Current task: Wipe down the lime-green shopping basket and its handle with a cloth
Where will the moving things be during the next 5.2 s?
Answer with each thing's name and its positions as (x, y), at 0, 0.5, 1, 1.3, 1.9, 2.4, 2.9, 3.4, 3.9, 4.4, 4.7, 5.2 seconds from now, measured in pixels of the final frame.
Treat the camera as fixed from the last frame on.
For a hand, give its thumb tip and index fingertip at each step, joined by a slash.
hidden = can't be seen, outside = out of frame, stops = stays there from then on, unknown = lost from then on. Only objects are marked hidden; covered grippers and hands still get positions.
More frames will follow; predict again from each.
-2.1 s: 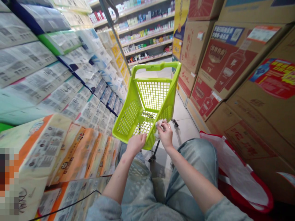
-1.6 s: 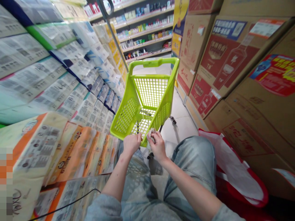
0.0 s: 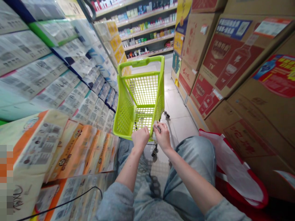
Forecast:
lime-green shopping cart: (142, 101) (141, 100) (141, 100) (141, 100) (136, 101) (132, 102) stops
crumpled off-white cloth: (156, 128) (156, 124) (155, 135) (158, 125) (159, 132) (160, 131) (159, 131) (159, 124) (159, 137) (157, 139) (160, 128) (160, 131)
left hand: (146, 127)/(144, 133) (147, 130)/(145, 136) (141, 131)/(139, 137) (143, 131)/(141, 136) (145, 129)/(143, 135) (148, 128)/(146, 135) (149, 130)/(147, 133) stops
right hand: (155, 127)/(153, 128) (156, 125)/(154, 125) (155, 133)/(153, 134) (158, 124)/(156, 124) (159, 128)/(157, 130) (160, 127)/(159, 128) (159, 126)/(158, 128) (159, 121)/(158, 123) (162, 130)/(161, 131) (160, 132)/(160, 133) (161, 127)/(160, 128) (160, 132)/(161, 128)

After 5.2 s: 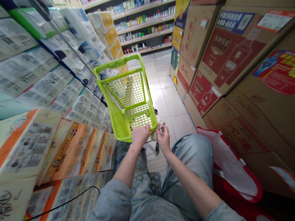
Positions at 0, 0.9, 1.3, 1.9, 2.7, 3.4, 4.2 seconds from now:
crumpled off-white cloth: (158, 130) (156, 137) (156, 133) (155, 133) (154, 134) (154, 132) (159, 130)
left hand: (148, 127)/(146, 131) (148, 125)/(145, 131) (147, 127)/(146, 129) (133, 129)/(131, 134) (147, 128)/(146, 131) (150, 129)/(147, 131) (149, 130)/(147, 131)
right hand: (158, 130)/(159, 127) (158, 132)/(157, 131) (157, 129)/(156, 128) (155, 132)/(156, 125) (152, 133)/(157, 129) (152, 132)/(156, 129) (158, 130)/(163, 126)

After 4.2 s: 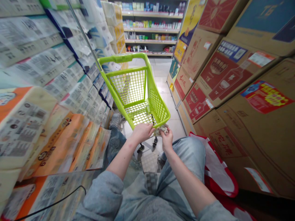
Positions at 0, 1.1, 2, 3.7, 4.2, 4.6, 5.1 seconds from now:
crumpled off-white cloth: (161, 130) (158, 133) (154, 136) (155, 133) (151, 132) stops
left hand: (154, 128)/(151, 129) (146, 122)/(143, 128) (148, 121)/(146, 127) (153, 119)/(150, 125) (148, 117)/(146, 121) stops
right hand: (160, 129)/(165, 127) (161, 129)/(160, 129) (157, 129)/(156, 130) (155, 131)/(155, 130) (152, 128)/(153, 126) (151, 134)/(151, 134) (155, 127)/(155, 126)

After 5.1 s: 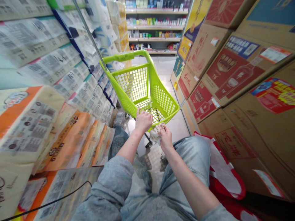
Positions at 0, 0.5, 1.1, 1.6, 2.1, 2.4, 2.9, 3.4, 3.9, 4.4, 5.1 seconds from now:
lime-green shopping cart: (142, 92) (142, 91) (141, 92) (142, 91) (143, 92) (143, 92) (145, 93) (147, 93) (143, 97) (141, 99) (140, 99)
crumpled off-white cloth: (156, 132) (159, 122) (158, 124) (158, 125) (167, 115) (171, 112) (176, 111) (181, 109) (183, 108) (183, 117) (188, 121)
left hand: (153, 116)/(152, 120) (153, 116)/(151, 120) (153, 115)/(151, 120) (154, 115)/(153, 119) (156, 116)/(154, 120) (159, 117)/(157, 120) (166, 118)/(164, 120) (177, 121)/(172, 122) (172, 122)/(166, 121) (170, 122)/(163, 121) (169, 123)/(156, 121)

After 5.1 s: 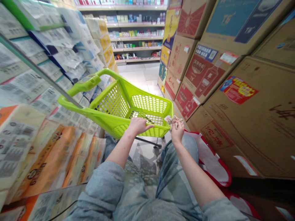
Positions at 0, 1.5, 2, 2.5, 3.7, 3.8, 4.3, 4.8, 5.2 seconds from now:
lime-green shopping cart: (125, 107) (122, 107) (122, 107) (120, 107) (117, 111) stops
crumpled off-white cloth: (172, 121) (166, 128) (163, 130) (165, 128) (162, 113) (155, 114) (153, 118) (155, 127) (156, 123)
left hand: (154, 126)/(144, 126) (150, 119)/(141, 122) (149, 118)/(142, 122) (143, 115)/(141, 117) (130, 116)/(126, 121) (131, 116)/(127, 121) stops
right hand: (173, 122)/(172, 122) (168, 124)/(169, 124) (165, 125)/(164, 126) (169, 123)/(169, 123) (162, 115)/(163, 112) (153, 117)/(154, 112) (154, 117)/(153, 114) (156, 121)/(157, 121) (158, 119)/(158, 117)

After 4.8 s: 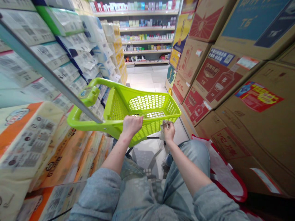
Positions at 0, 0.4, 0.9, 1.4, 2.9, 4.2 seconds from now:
right hand: (165, 123)/(166, 124) (167, 121)/(168, 120) (168, 121)/(170, 120) (164, 120)/(167, 121) (160, 126)/(158, 123) (159, 130)/(157, 125)

